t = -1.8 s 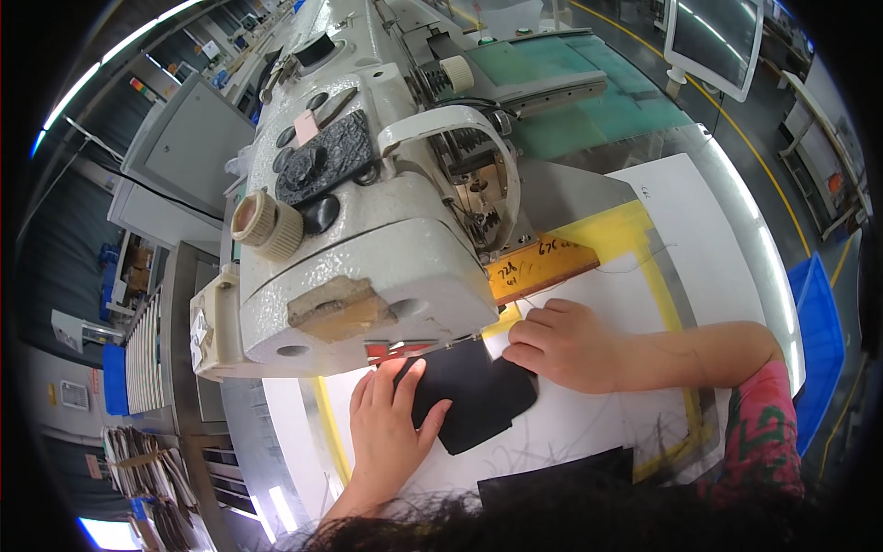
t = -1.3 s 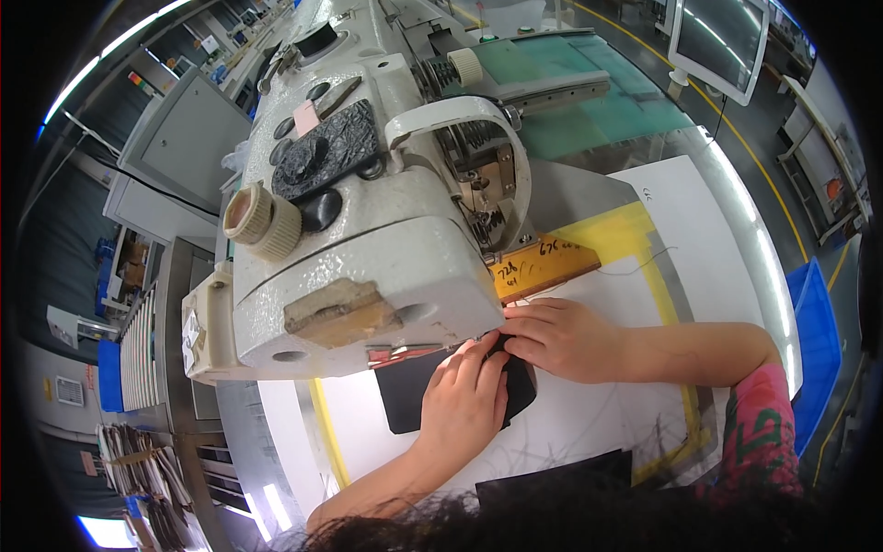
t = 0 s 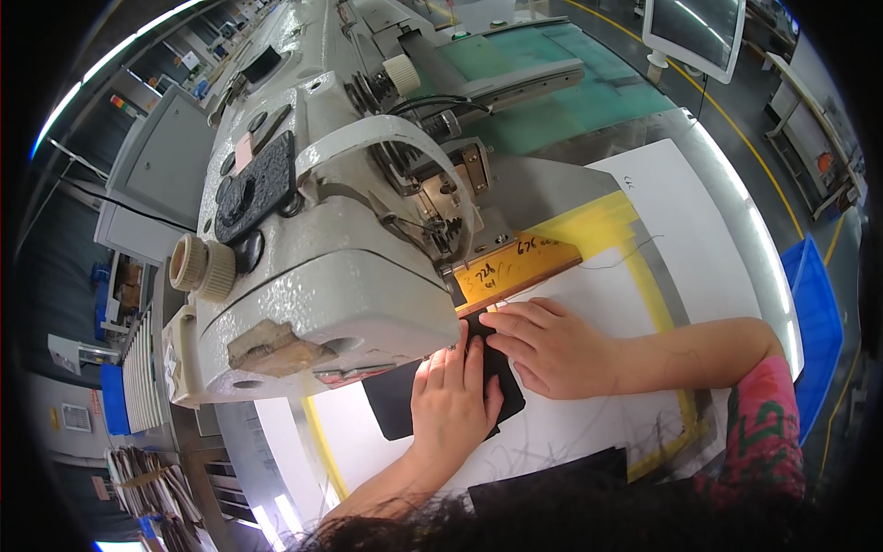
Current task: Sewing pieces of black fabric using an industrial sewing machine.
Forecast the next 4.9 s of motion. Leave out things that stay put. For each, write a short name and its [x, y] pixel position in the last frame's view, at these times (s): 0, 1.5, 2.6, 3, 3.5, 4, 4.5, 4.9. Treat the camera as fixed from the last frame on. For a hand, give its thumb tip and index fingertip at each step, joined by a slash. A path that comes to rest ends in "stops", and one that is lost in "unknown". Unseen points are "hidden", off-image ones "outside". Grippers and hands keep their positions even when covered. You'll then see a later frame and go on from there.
black fabric panel: [441, 382] [441, 389] [438, 389] [430, 393] [433, 396] [407, 383] [457, 363] [586, 344]
left hand: [489, 383]/[476, 337] [498, 387]/[478, 335] [497, 385]/[474, 340] [491, 389]/[469, 344] [442, 425]/[419, 382] outside [315, 523]/[311, 526] [308, 461]/[296, 455]
right hand: [517, 368]/[499, 339] [512, 362]/[496, 334] [511, 365]/[495, 336] [506, 368]/[492, 341] [499, 447]/[480, 429] [477, 418]/[440, 414] [511, 403]/[483, 389] [679, 315]/[665, 298]

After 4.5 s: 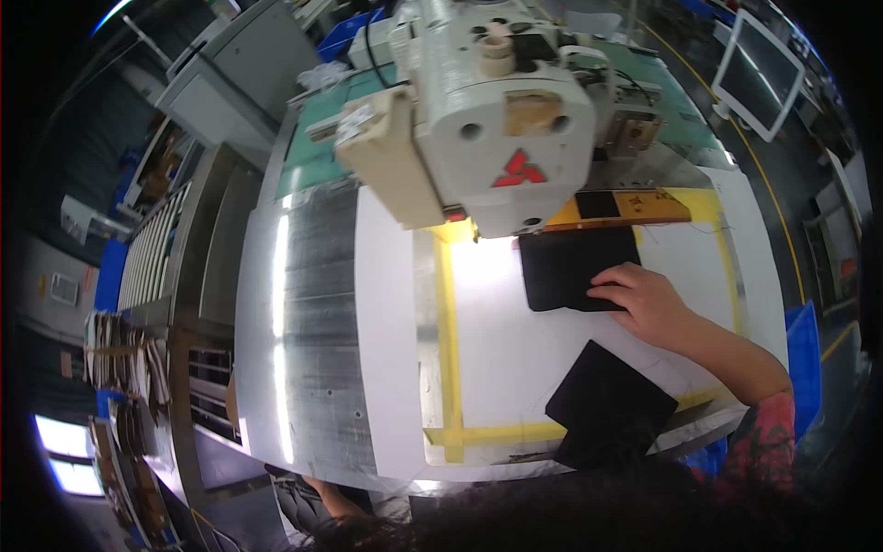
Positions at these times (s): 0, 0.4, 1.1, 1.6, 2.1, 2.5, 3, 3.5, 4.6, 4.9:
black fabric panel: [577, 269] [696, 261] [744, 427] hidden hidden hidden hidden hidden hidden hidden
black fabric flap with rounded corners: hidden hidden [388, 338] [390, 380] [433, 311] [551, 250] [574, 232] stops
left hand: [311, 440]/[304, 443] [358, 353]/[345, 345] [395, 323]/[386, 308] [411, 344]/[410, 322] [426, 247]/[415, 237] [539, 332]/[550, 286] [570, 296]/[562, 235] [554, 302]/[552, 244] [550, 308]/[553, 252] [552, 310]/[550, 255]
right hand: [612, 317]/[595, 297] [754, 254]/[741, 250] [751, 423]/[750, 420] [587, 350]/[565, 339] [489, 301]/[465, 288] [590, 320]/[587, 257] [590, 292]/[597, 236] [591, 298]/[599, 245] [580, 300]/[592, 244] [588, 300]/[598, 247]

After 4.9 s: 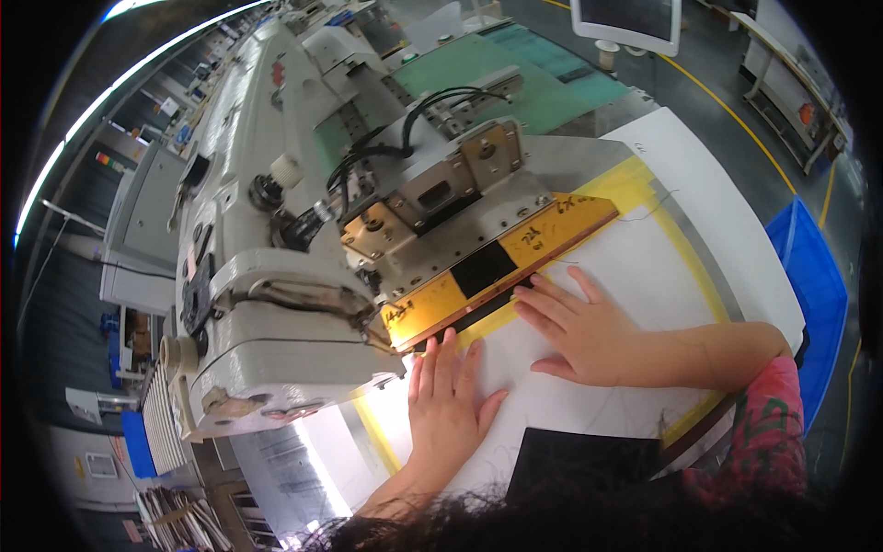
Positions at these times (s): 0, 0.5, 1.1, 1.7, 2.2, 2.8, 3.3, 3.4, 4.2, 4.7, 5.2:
black fabric flap with rounded corners: [484, 306] [482, 311] [484, 309] [484, 309] [484, 309] [485, 271] stops
black fabric panel: [585, 469] [585, 469] [585, 469] [585, 469] [585, 469] [574, 487] [562, 483] [602, 459] [517, 372] stops
left hand: [502, 392]/[475, 341] [499, 390]/[469, 344] [493, 389]/[465, 345] [492, 387]/[464, 344] [495, 389]/[468, 344] [532, 475]/[532, 455] [529, 492]/[528, 452] [537, 490]/[533, 455] [488, 394]/[463, 352] [485, 394]/[454, 349] [484, 391]/[452, 346]
right hand: [533, 370]/[524, 306] [538, 368]/[526, 308] [528, 372]/[520, 313] [533, 371]/[525, 311] [540, 368]/[528, 311] [618, 466]/[613, 443] [601, 465]/[585, 461] [640, 408]/[619, 405] [472, 327]/[489, 314] [474, 321]/[479, 300] [505, 358]/[490, 316]

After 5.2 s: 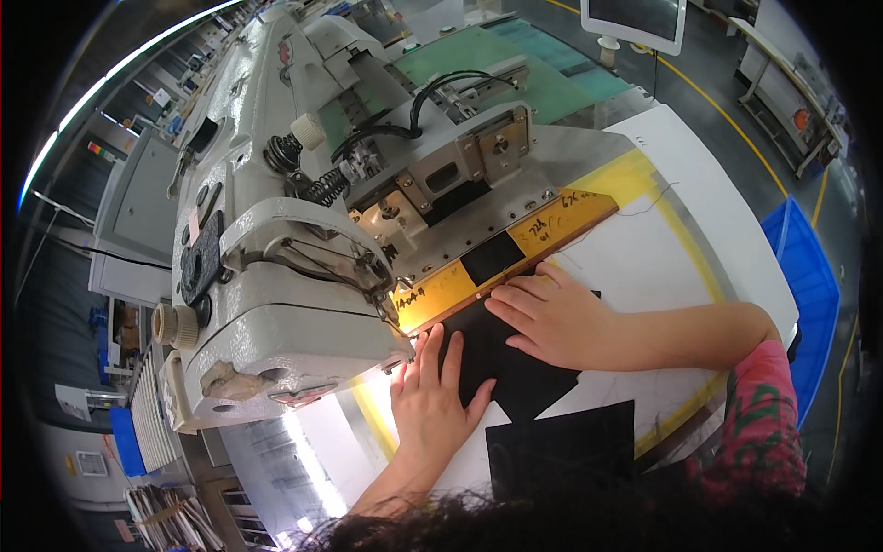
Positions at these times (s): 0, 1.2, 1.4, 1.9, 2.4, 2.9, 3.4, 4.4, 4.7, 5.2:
left hand: [487, 380]/[456, 334] [477, 385]/[450, 333] [480, 384]/[451, 334] [487, 380]/[474, 328] [499, 390]/[466, 339] [499, 391]/[468, 338] [499, 392]/[465, 341] [490, 396]/[459, 344] stops
right hand: [510, 345]/[495, 303] [510, 363]/[495, 311] [510, 365]/[500, 310] [509, 371]/[495, 309] [523, 369]/[509, 307] [527, 365]/[510, 305] [529, 365]/[512, 304] [526, 372]/[504, 311] [529, 371]/[506, 310] [575, 341]/[550, 313]

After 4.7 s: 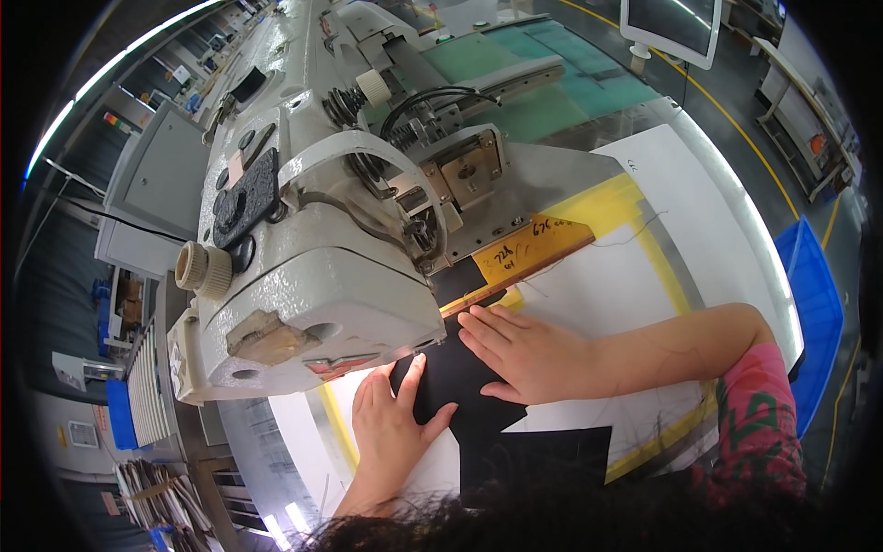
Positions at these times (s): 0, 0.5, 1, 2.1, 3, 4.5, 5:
left hand: [449, 405]/[419, 357] [448, 400]/[418, 355] [502, 369]/[497, 348] [505, 365]/[492, 328] [512, 362]/[497, 316] [496, 415]/[491, 402] [542, 494]/[553, 455]
right hand: [486, 390]/[469, 330] [533, 368]/[510, 338] [520, 329]/[508, 324] [523, 330]/[506, 321] [535, 331]/[512, 311] [528, 410]/[506, 386] [515, 399]/[492, 375]

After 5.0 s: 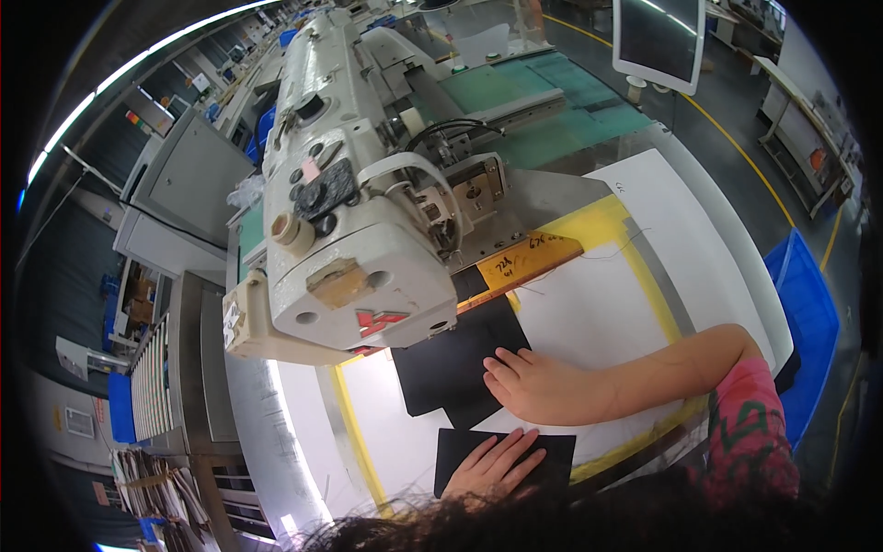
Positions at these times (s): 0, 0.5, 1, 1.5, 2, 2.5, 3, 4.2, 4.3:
black fabric panel: [459, 363] [454, 346] [835, 303] [737, 400] hidden hidden hidden hidden hidden
black fabric flap with rounded corners: hidden hidden hidden hidden hidden outside hidden [353, 409] [361, 405]
left hand: [534, 488]/[546, 449] [484, 493]/[497, 468] [430, 474]/[435, 446] [391, 473]/[386, 445] [277, 505]/[264, 487] [324, 540]/[321, 542] [299, 523]/[298, 518] [335, 352]/[329, 341] [335, 351]/[329, 340]
right hand: [511, 395]/[491, 372] [487, 381]/[461, 364] [854, 331]/[861, 296] [754, 387]/[753, 376] [804, 329]/[800, 332] [514, 392]/[509, 390] [474, 408]/[474, 403] [392, 394]/[383, 384] [401, 386]/[392, 376]

